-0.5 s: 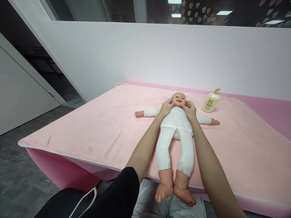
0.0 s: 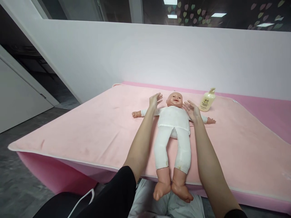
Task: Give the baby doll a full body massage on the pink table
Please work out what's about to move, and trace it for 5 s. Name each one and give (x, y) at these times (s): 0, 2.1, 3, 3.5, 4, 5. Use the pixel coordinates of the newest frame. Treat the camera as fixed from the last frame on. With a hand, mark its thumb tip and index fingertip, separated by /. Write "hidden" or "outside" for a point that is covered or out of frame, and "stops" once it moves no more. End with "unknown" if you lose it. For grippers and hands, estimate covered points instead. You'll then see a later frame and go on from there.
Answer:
left hand: (160, 94)/(162, 93) (256, 113)/(264, 106) (208, 92)/(213, 91) unknown

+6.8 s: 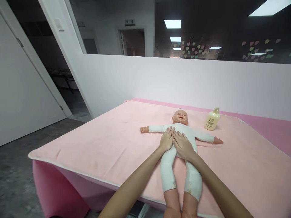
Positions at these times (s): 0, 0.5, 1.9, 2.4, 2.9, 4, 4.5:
left hand: (174, 134)/(175, 128) (169, 133)/(173, 129) (170, 132)/(174, 127) (168, 134)/(175, 129) (179, 139)/(183, 138) (180, 140)/(185, 140) (183, 143)/(187, 137)
right hand: (173, 140)/(171, 133) (173, 136)/(175, 129) (174, 140)/(170, 136) (179, 134)/(183, 128) (186, 133)/(189, 129) stops

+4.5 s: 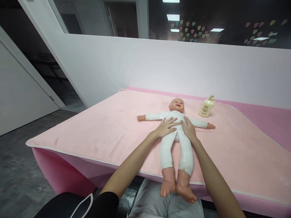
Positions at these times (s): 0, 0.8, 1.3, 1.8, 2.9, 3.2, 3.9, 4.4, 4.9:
left hand: (177, 129)/(181, 123) (163, 119)/(167, 115) (176, 125)/(180, 124) (173, 122)/(174, 116) (168, 119)/(170, 115) stops
right hand: (182, 121)/(184, 117) (171, 127)/(167, 123) (182, 120)/(185, 116) (181, 122)/(180, 117) (183, 121)/(183, 116) stops

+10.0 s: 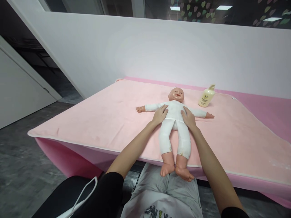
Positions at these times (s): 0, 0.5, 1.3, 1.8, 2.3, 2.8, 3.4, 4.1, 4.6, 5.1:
right hand: (181, 110)/(182, 106) (181, 110)/(182, 107) (182, 110)/(182, 107) (181, 110)/(182, 107) (182, 110)/(183, 107) (182, 110)/(183, 107) (182, 111)/(183, 107) (180, 112)/(177, 107) (181, 108)/(183, 105) (192, 111)/(195, 109)

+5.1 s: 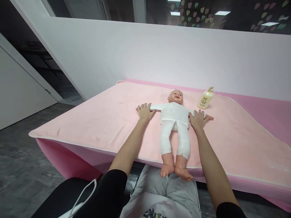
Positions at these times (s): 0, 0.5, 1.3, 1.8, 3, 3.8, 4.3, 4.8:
left hand: (156, 110)/(151, 104) (148, 110)/(143, 107) (140, 110)/(139, 101) (142, 107)/(140, 100) (160, 106)/(157, 101) (165, 112)/(170, 105) (162, 107)/(155, 97) (156, 102)/(145, 99)
right hand: (191, 113)/(194, 111) (201, 113)/(206, 113) (210, 117)/(212, 116) (212, 113)/(215, 112) (194, 111)/(194, 110) (186, 114)/(183, 107) (190, 113)/(192, 110) unknown

